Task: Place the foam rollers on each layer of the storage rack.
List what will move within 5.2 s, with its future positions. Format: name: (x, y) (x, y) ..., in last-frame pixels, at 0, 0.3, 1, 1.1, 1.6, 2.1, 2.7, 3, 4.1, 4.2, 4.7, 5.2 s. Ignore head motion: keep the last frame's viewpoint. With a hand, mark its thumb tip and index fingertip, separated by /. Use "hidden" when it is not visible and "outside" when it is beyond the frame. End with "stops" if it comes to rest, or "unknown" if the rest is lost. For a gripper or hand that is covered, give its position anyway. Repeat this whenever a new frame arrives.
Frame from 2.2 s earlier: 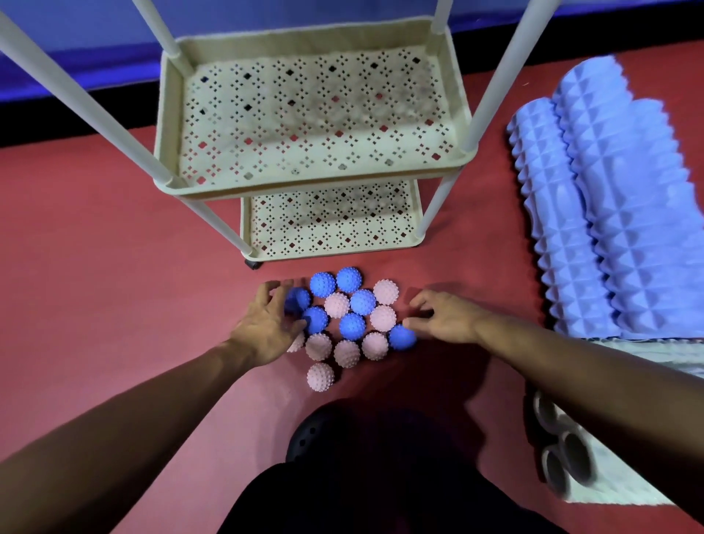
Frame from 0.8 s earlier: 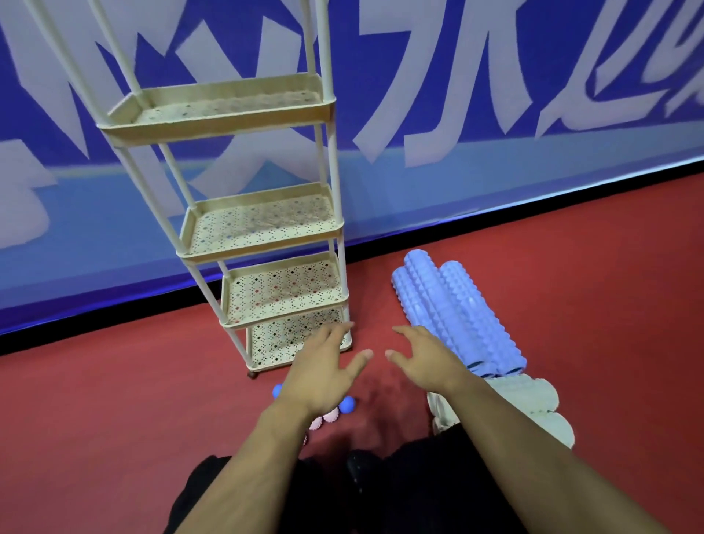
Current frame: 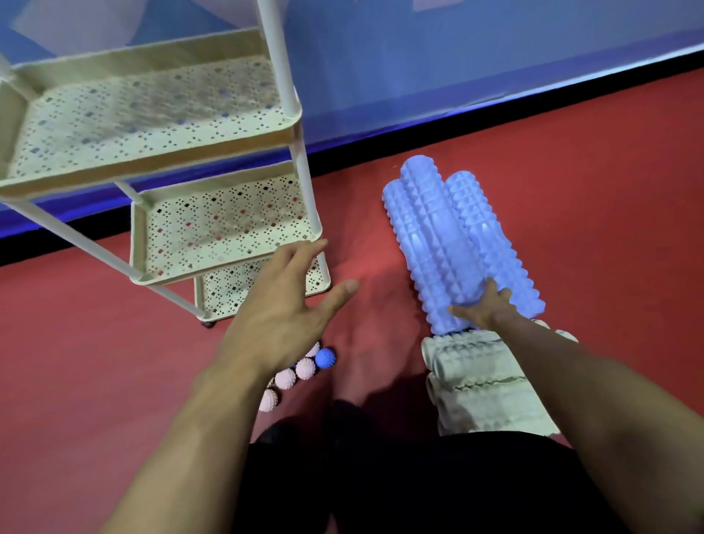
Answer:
blue foam roller: (443, 229) (448, 229) (412, 233) (410, 221) (374, 153) (277, 250) (227, 318) (305, 299) (326, 298) (318, 293) (328, 293) (310, 297)
left hand: (352, 282)/(330, 236) (336, 284)/(318, 245) (324, 250)/(300, 225) (322, 246)/(303, 242) (114, 270)/(151, 286) outside unknown
right hand: (447, 310)/(488, 280) (440, 303)/(490, 288) (353, 264)/(329, 268) (327, 262)/(303, 268) (122, 300)/(145, 287) (136, 283)/(131, 302) unknown

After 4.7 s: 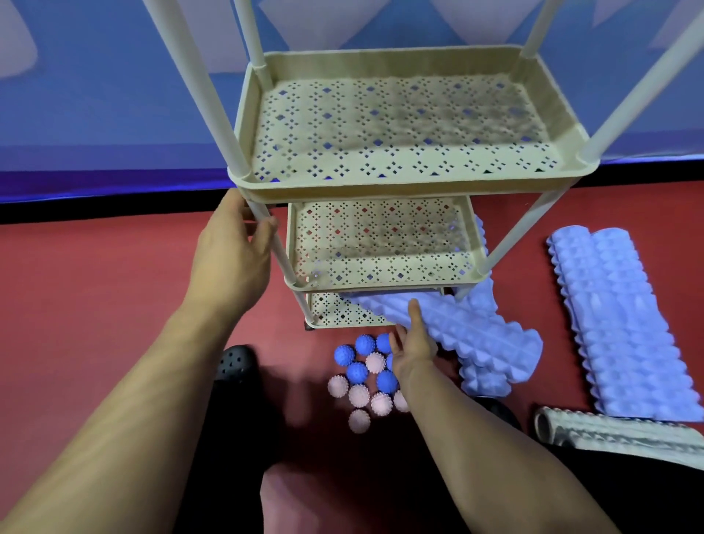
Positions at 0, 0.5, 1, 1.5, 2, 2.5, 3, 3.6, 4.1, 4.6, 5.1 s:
blue foam roller: (440, 325) (415, 323) (411, 320) (405, 313) (401, 311) (400, 310) (371, 298) (346, 295) (347, 296) (347, 291) (377, 291)
right hand: (407, 299)/(405, 311) (412, 333)/(415, 352) (484, 331)/(492, 358) (473, 325)/(462, 327) (465, 330)/(455, 332) (468, 335)/(454, 335) (423, 297)/(422, 298) (400, 308)/(401, 317) (363, 292)/(356, 299) (367, 278)/(368, 280) (410, 310)/(419, 314)

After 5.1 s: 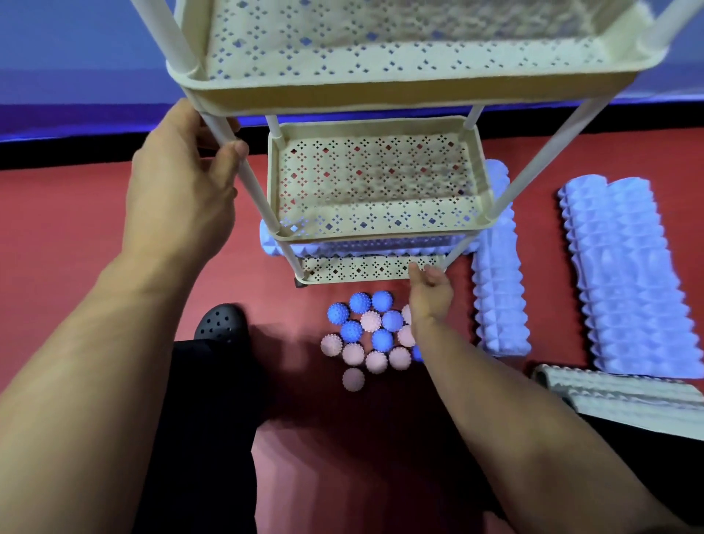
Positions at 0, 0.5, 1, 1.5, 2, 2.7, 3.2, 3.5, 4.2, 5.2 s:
blue foam roller: (498, 264) (497, 254) (527, 279) (621, 496) hidden hidden (547, 429) (527, 348) (427, 281) (372, 254)
left hand: (240, 139)/(237, 126) (240, 126)/(234, 118) (239, 143)/(226, 126) (395, 297)/(349, 262) (329, 285)/(337, 295) (268, 246)/(269, 275) (272, 233)/(225, 188) (251, 171)/(182, 107) (208, 107)/(224, 109) (213, 113)/(232, 112)
right hand: (409, 267)/(419, 270) (466, 306)/(500, 314) (469, 295)/(470, 313) (467, 331)/(389, 343) (418, 325)/(345, 336) (483, 432)/(543, 250) (465, 387)/(474, 271) (447, 349)/(468, 267) (421, 312)/(433, 256) (344, 256)/(359, 233)

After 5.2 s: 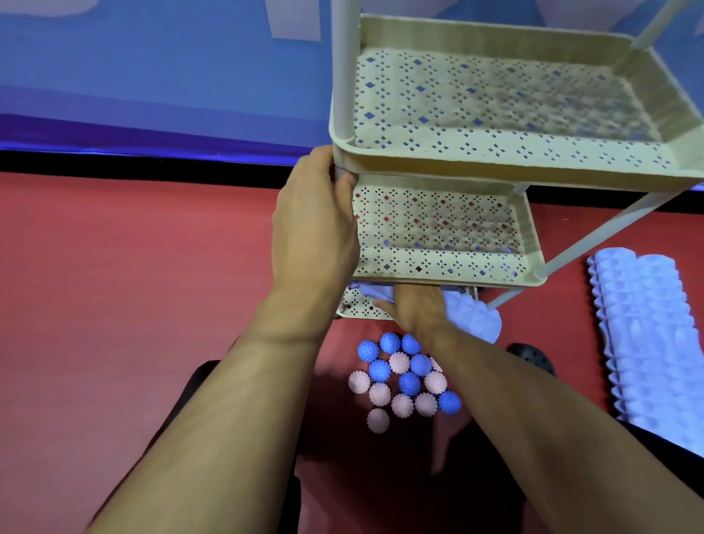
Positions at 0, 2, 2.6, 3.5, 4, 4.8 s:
blue foam roller: (424, 299) (436, 286) (423, 312) stops
blue foam roller: (632, 341) (632, 341) (632, 341) (634, 337) (620, 334) outside
left hand: (339, 170)/(350, 169) (350, 171)/(352, 168) (384, 214)/(342, 226) (618, 323)/(594, 324) (606, 326)/(583, 329) outside
right hand: (389, 297)/(403, 277) (443, 296)/(452, 285) (512, 329)/(511, 302) (620, 395)/(670, 410) (594, 388)/(635, 403) outside

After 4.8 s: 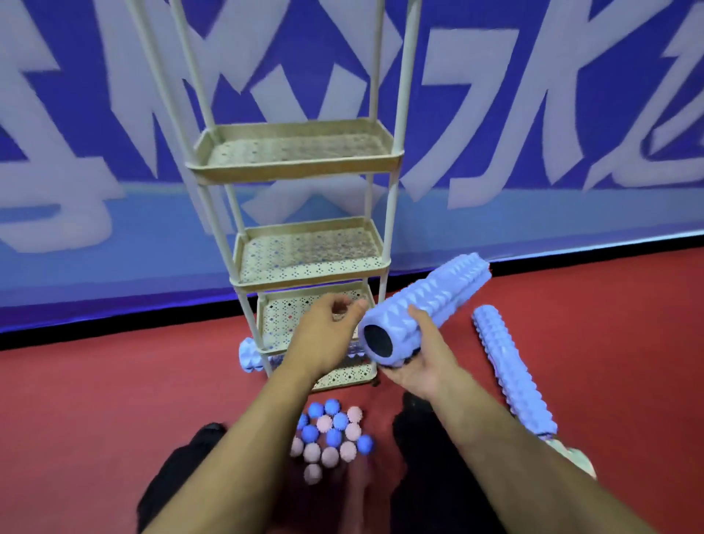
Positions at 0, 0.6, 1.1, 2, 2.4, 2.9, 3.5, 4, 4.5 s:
blue foam roller: (426, 308) (351, 252) (277, 214) (390, 315) (397, 350) (350, 329) (334, 370) (295, 347) (299, 332)
left hand: (364, 302)/(357, 308) (207, 262)/(194, 283) (26, 210)/(64, 220) (269, 188)/(250, 163) (237, 184)/(225, 181) (233, 181)/(218, 168) (291, 347)/(284, 366) (271, 357)/(283, 374) (272, 356)/(261, 349)
right hand: (404, 307)/(385, 322) (231, 299)/(227, 316) (289, 297)/(327, 184) (355, 339)/(376, 291) (364, 386)/(383, 339) (338, 365)/(343, 321) (300, 328)/(331, 333) (300, 302)/(310, 325) (292, 321)/(293, 337)

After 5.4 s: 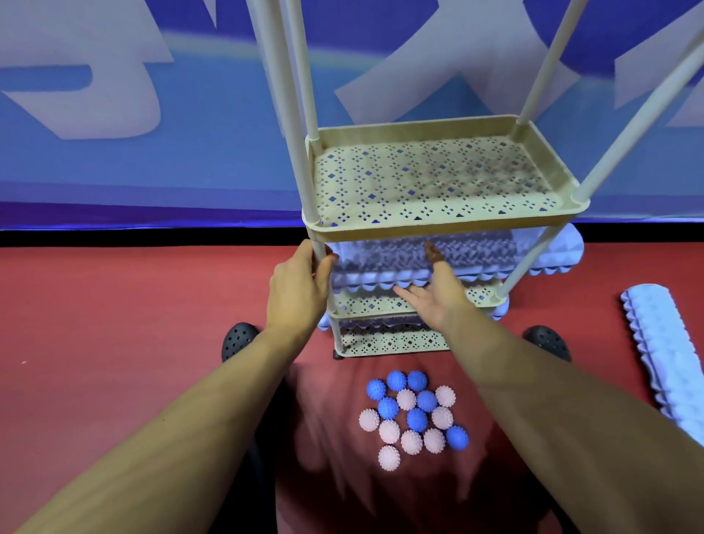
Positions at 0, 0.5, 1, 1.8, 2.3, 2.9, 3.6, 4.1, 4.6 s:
blue foam roller: (451, 259) (429, 254) (414, 255) (353, 248) (353, 248) (353, 248) (353, 248) (353, 248) hidden
blue foam roller: (671, 363) (671, 363) (671, 363) (671, 363) (677, 370) (688, 352) outside (577, 302) (573, 358)
left hand: (329, 254)/(328, 260) (354, 304)/(304, 250) (349, 293)/(303, 246) (438, 348)/(407, 346) (505, 381)/(488, 378) (501, 357)/(482, 355) (687, 431)/(605, 407) (231, 442)/(243, 360) (221, 499)/(250, 482)
right hand: (424, 247)/(418, 259) (454, 299)/(462, 317) (502, 279)/(550, 237) (617, 365)/(655, 349) (664, 441)/outside (652, 390)/(674, 411) outside/(564, 414) unknown

